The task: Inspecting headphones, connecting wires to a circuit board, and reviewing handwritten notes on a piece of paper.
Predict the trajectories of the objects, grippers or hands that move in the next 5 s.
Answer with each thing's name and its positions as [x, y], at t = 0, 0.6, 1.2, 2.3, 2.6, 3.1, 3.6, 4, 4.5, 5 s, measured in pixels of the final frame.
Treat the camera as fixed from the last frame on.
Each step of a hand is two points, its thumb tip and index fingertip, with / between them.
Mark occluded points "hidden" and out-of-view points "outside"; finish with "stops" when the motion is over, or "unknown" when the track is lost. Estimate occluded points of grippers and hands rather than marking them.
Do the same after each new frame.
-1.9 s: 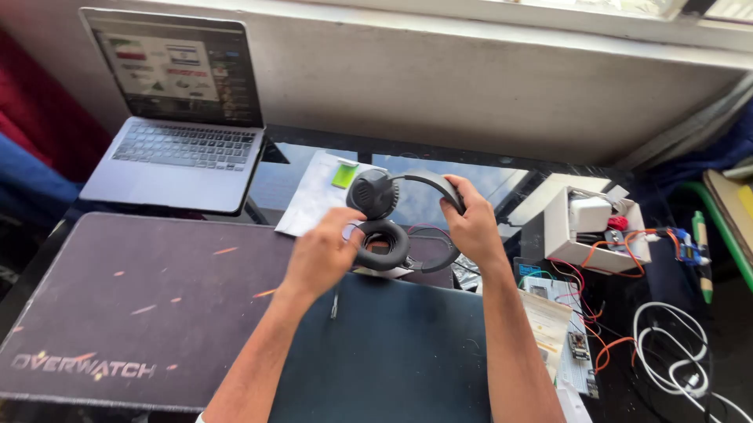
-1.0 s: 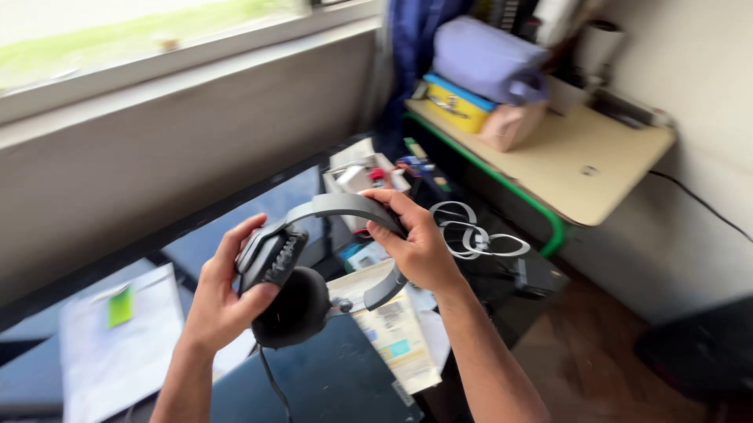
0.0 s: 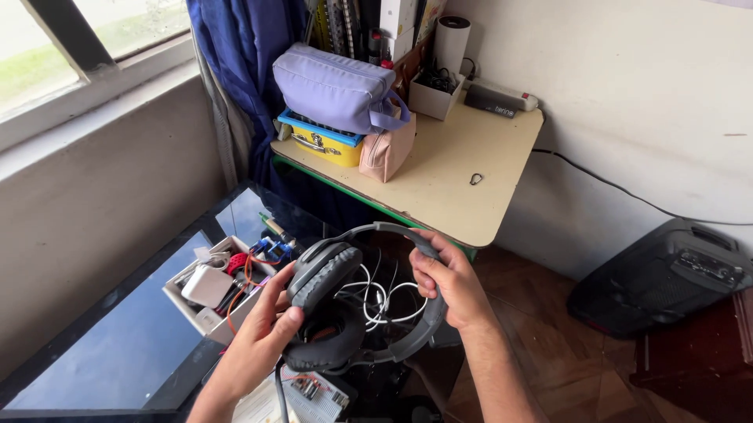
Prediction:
black over-ear headphones: [353, 296] [411, 264] [459, 180] [447, 97] [380, 30] [349, 37] [349, 44] [344, 50] [346, 38] [347, 39]
left hand: [297, 307]/[297, 265] [347, 275]/[334, 254] [427, 204]/[403, 199] [460, 136]/[387, 129] [399, 49]/[341, 63] [368, 35]/[328, 70] [343, 50]/[287, 53] [271, 44]/[267, 58] [276, 41]/[263, 60] [266, 54]/[262, 69]
right hand: [413, 257]/[407, 235] [451, 204]/[431, 187] [514, 221]/[472, 185] [456, 107]/[456, 79] [386, 20]/[395, 11] [346, 26]/[359, 24] [367, 20]/[364, 25] [369, 46]/[368, 22] [311, 71]/[308, 48] [302, 62]/[298, 52]

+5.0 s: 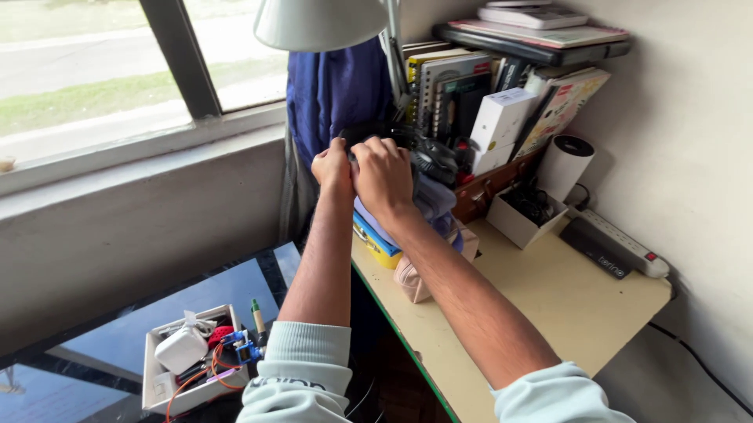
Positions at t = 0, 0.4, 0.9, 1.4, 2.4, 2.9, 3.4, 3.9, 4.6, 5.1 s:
black over-ear headphones: [414, 150] [392, 165] [411, 167] [404, 164] [399, 166] [397, 166] [399, 174] stops
pink zippered pouch: [421, 275] [421, 275] [421, 275] [421, 275] [421, 275] [421, 275] [421, 275] [421, 275] [462, 254] [480, 232]
left hand: [340, 139]/[336, 148] [338, 145]/[326, 147] [398, 97]/[406, 89] [410, 118]/[415, 127] [395, 151]/[408, 152] [401, 150]/[413, 150] [346, 135]/[329, 132] [376, 240]/[369, 229] [439, 271]/[419, 266] [463, 246]/[446, 240]
right hand: [353, 164]/[353, 154] [442, 143]/[459, 139] [418, 157]/[441, 137] [426, 149]/[443, 132] [428, 144]/[441, 132] [432, 145]/[443, 136] [488, 168]/[482, 166] [532, 317]/[535, 302] [509, 348]/[513, 326] [519, 347]/[526, 326]

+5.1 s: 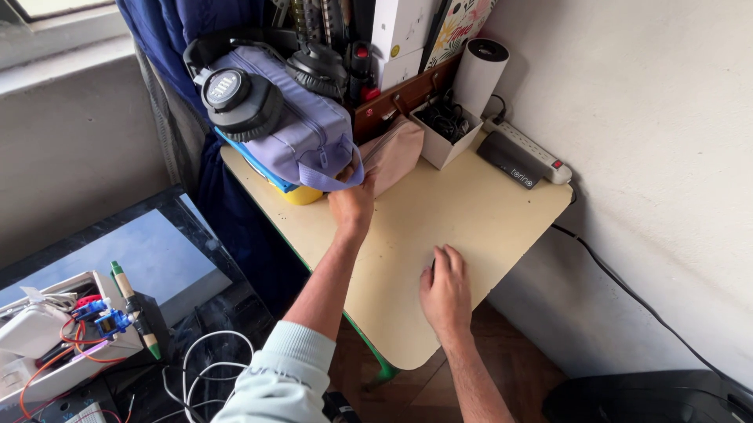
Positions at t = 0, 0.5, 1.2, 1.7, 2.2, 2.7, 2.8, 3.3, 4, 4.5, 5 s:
small black carabiner: [431, 268] [432, 268] [416, 271] stops
white charging cable: [212, 378] [212, 378] [212, 378] [212, 378] [212, 378] [212, 378] [212, 378] [220, 401] [223, 392] [295, 334] [344, 252]
left hand: [373, 174]/[355, 170] [378, 235]/[367, 215] [319, 415]/[319, 398] outside outside outside outside outside outside/[177, 417] [251, 346]/[259, 338] [232, 344]/[234, 350]
right hand: [429, 271]/[436, 250] [429, 275]/[432, 262] [321, 393]/[307, 379] outside outside outside outside/[179, 415] [220, 349]/[227, 351] [268, 399]/[281, 386] [369, 323]/[385, 332] [442, 169]/[463, 161]

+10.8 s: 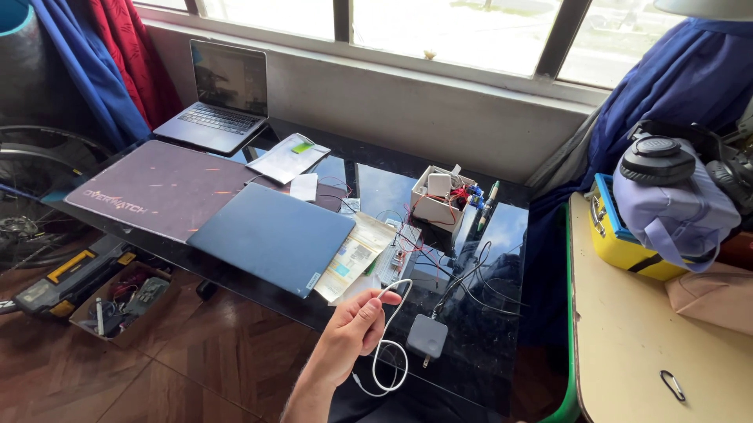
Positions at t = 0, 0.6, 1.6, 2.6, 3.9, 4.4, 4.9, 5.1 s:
white charging cable: [386, 347] [371, 366] [353, 359] [309, 382] [308, 385] [298, 388] [285, 386] [286, 387]
left hand: [380, 300]/[403, 302] [350, 307]/[369, 317] [323, 331]/[355, 344] [279, 329]/[301, 299] [278, 335]/[302, 307] [269, 349]/[290, 380] [258, 344]/[299, 335] [263, 347]/[293, 317]
right hand: [506, 412]/[496, 414] [367, 300]/[340, 284] [332, 334]/[328, 338] [298, 352]/[302, 355] [295, 332]/[276, 339] [269, 323]/[269, 327] [284, 342]/[277, 341] [297, 334]/[294, 347]

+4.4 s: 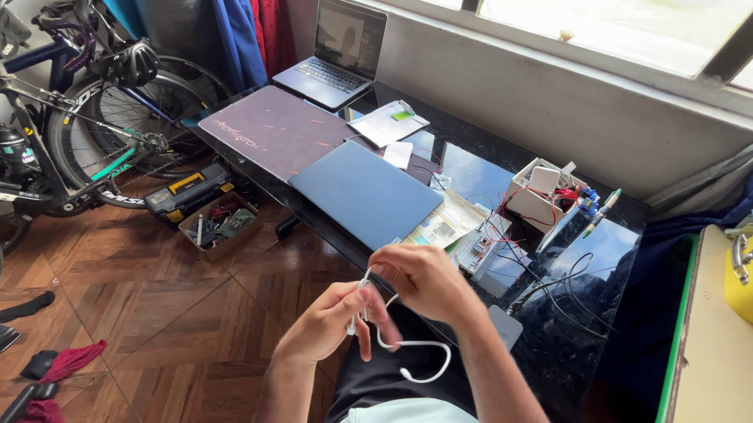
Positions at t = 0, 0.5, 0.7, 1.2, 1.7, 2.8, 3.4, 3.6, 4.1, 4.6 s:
white charging cable: [388, 331] [375, 327] [374, 328] [360, 273] [396, 334] [380, 317] [356, 306] [349, 282] [354, 265] [337, 261]
left hand: [371, 289]/[382, 322] [363, 281]/[395, 285] [369, 284]/[396, 266] [379, 280]/[388, 262] [367, 298]/[378, 324] [377, 296]/[393, 283] [356, 285]/[384, 296] [356, 272]/[385, 253] [367, 267]/[378, 239] [345, 258]/[361, 235]
right hand: [374, 265]/[371, 270] [378, 287]/[372, 285] [388, 285]/[383, 296] [380, 293]/[387, 300] [372, 273]/[372, 278] [380, 295]/[378, 295] [372, 287]/[365, 282] [378, 289]/[371, 303] [383, 292]/[389, 302] [383, 292]/[383, 296]

